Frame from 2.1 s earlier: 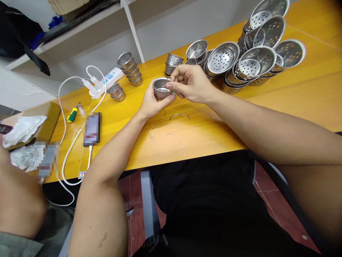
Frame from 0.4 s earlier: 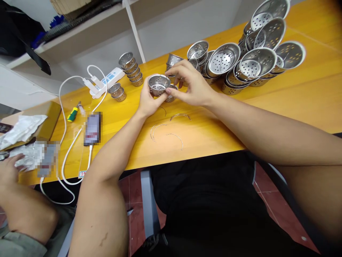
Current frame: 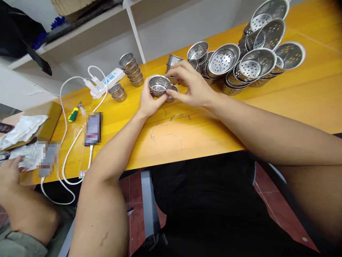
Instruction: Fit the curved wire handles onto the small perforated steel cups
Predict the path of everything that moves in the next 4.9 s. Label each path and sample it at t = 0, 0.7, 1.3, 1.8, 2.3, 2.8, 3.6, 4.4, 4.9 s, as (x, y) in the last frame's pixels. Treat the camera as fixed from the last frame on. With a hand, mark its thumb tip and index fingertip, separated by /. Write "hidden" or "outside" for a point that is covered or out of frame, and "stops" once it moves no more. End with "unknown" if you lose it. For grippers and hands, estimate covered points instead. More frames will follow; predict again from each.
small perforated steel cup: (159, 86) (160, 86) (167, 83) (165, 81) (147, 83) (155, 86) (158, 77) stops
small perforated steel cup: (171, 95) (171, 95) (171, 95) (171, 95) (168, 94) (170, 99) (164, 89) (162, 91) (161, 91)
left hand: (167, 96)/(159, 78) (169, 97)/(159, 75) (170, 101)/(161, 77) (168, 96)/(160, 75) (155, 89)/(142, 79) (156, 95)/(147, 86) (168, 100)/(164, 83) (169, 100)/(162, 84) (170, 101)/(161, 83)
right hand: (164, 98)/(162, 80) (164, 99)/(161, 93) (169, 94)/(164, 91) (167, 91)/(160, 87) (167, 104)/(164, 100) (174, 107)/(171, 106) (166, 99)/(164, 100) (185, 114)/(185, 117) (181, 118)/(184, 117)

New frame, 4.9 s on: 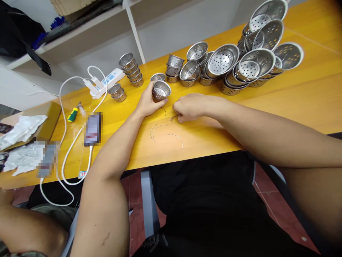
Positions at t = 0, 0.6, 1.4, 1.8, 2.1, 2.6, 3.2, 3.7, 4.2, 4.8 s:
small perforated steel cup: (161, 91) (158, 88) (158, 86) (158, 85) (159, 89) (158, 86) (157, 87) stops
curved wire handle: (177, 115) (171, 106) (174, 81) (173, 78) (176, 75) (176, 75) (176, 75) (176, 76) (174, 77) (172, 81)
left hand: (169, 101)/(161, 84) (164, 99)/(155, 80) (167, 98)/(156, 78) (166, 95)/(156, 75) (169, 98)/(159, 78) (166, 96)/(156, 77) (167, 96)/(156, 78) (169, 98)/(158, 80) (165, 97)/(158, 76) (168, 98)/(157, 81)
right hand: (181, 118)/(183, 117) (175, 111)/(172, 107) (164, 87)/(174, 83) (165, 82)/(170, 79) (167, 80)/(171, 78) (166, 80)/(172, 78) (166, 80)/(171, 76) (167, 80)/(170, 78) (168, 82)/(172, 80) (167, 85)/(173, 84)

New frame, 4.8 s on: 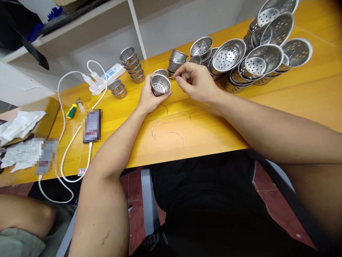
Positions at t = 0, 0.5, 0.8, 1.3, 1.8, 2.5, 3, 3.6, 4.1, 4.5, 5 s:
small perforated steel cup: (161, 85) (163, 86) (163, 84) (163, 87) (163, 88) (163, 87) (163, 87) (162, 85) (162, 85) (163, 87) (166, 90)
curved wire handle: (175, 77) (174, 81) (173, 82) (173, 82) (172, 84) (172, 83) (171, 84) (172, 82) stops
left hand: (170, 95)/(159, 77) (170, 98)/(162, 77) (169, 96)/(162, 75) (173, 96)/(163, 79) (172, 98)/(163, 79) (171, 97)/(164, 78) (171, 98)/(165, 79) (170, 96)/(162, 76) (170, 97)/(160, 77) (167, 100)/(160, 79) (175, 104)/(167, 80)
right hand: (170, 81)/(176, 81) (166, 88)/(173, 85) (165, 89)/(174, 85) (166, 89)/(173, 86) (165, 90)/(172, 87) (166, 89)/(172, 86) (166, 90)/(172, 86) (166, 88)/(172, 86) (167, 85)/(174, 83) (165, 85)/(176, 84) (163, 85)/(175, 85)

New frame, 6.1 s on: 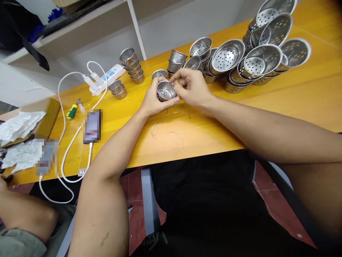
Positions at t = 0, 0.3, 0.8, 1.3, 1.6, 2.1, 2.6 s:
curved wire handle: (173, 83) (169, 83) (167, 82) (169, 81) (166, 80) (164, 81) hidden
left hand: (176, 103)/(168, 82) (167, 93)/(167, 84) (157, 82)/(168, 83) (157, 79)/(166, 82) (151, 76)/(162, 80) (152, 74)/(162, 80) (159, 80)/(167, 83)
right hand: (162, 88)/(171, 86) (167, 87)/(173, 87) (163, 93)/(172, 88) (165, 94)/(168, 85) (165, 96)/(163, 85) (165, 98)/(162, 94) (167, 101)/(166, 102)

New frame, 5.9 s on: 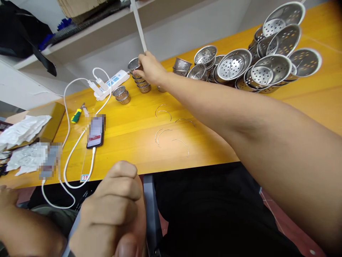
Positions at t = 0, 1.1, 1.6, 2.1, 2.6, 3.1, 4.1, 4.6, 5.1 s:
small perforated steel cup: (135, 65) (142, 77) (151, 80) (173, 91) (169, 94) (178, 87) (182, 96) stops
small perforated steel cup: (137, 73) (141, 88) (146, 90) (169, 99) (162, 102) (139, 89) (152, 94) (157, 97) (156, 97)
left hand: (155, 202)/(126, 160) (152, 95)/(140, 83) unknown
right hand: (126, 76)/(140, 68) (138, 92)/(148, 81) (142, 100)/(154, 86) (165, 109)/(173, 99) (160, 108)/(170, 99) (168, 101)/(173, 97) (178, 102)/(175, 104) (191, 119)/(188, 118) (186, 121)/(185, 119)

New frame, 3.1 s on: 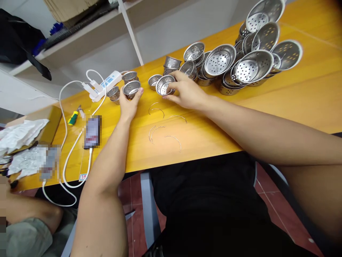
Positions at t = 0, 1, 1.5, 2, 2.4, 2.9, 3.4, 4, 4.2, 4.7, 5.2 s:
small perforated steel cup: (166, 86) (169, 93) (170, 94) (170, 94) (170, 94) (170, 94) hidden hidden hidden hidden hidden
small perforated steel cup: (131, 89) (145, 94) (149, 96) (149, 96) (148, 95) (149, 95) (156, 98) (157, 99) (157, 99) (157, 98) (153, 98)
curved wire handle: (178, 116) (178, 116) (179, 116) (179, 117) (170, 109) (163, 94) (163, 90) (162, 91) (162, 91) (163, 90) (158, 93)
left hand: (143, 90)/(133, 86) (153, 102)/(142, 87) (157, 105)/(147, 89) (157, 105)/(147, 89) (156, 104)/(145, 88) (156, 106)/(147, 88) (164, 110)/(156, 89) (168, 112)/(157, 90) (168, 112)/(156, 90) (168, 111)/(156, 90) (159, 103)/(157, 93)
right hand: (161, 100)/(165, 96) (170, 100)/(167, 102) (184, 116)/(181, 115) (179, 118)/(178, 116) (177, 113)/(173, 113) (158, 99)/(162, 97) (158, 93)/(161, 96) (160, 93)/(161, 95) (157, 94)/(161, 95) (160, 94)/(162, 94) (156, 102)/(158, 96)

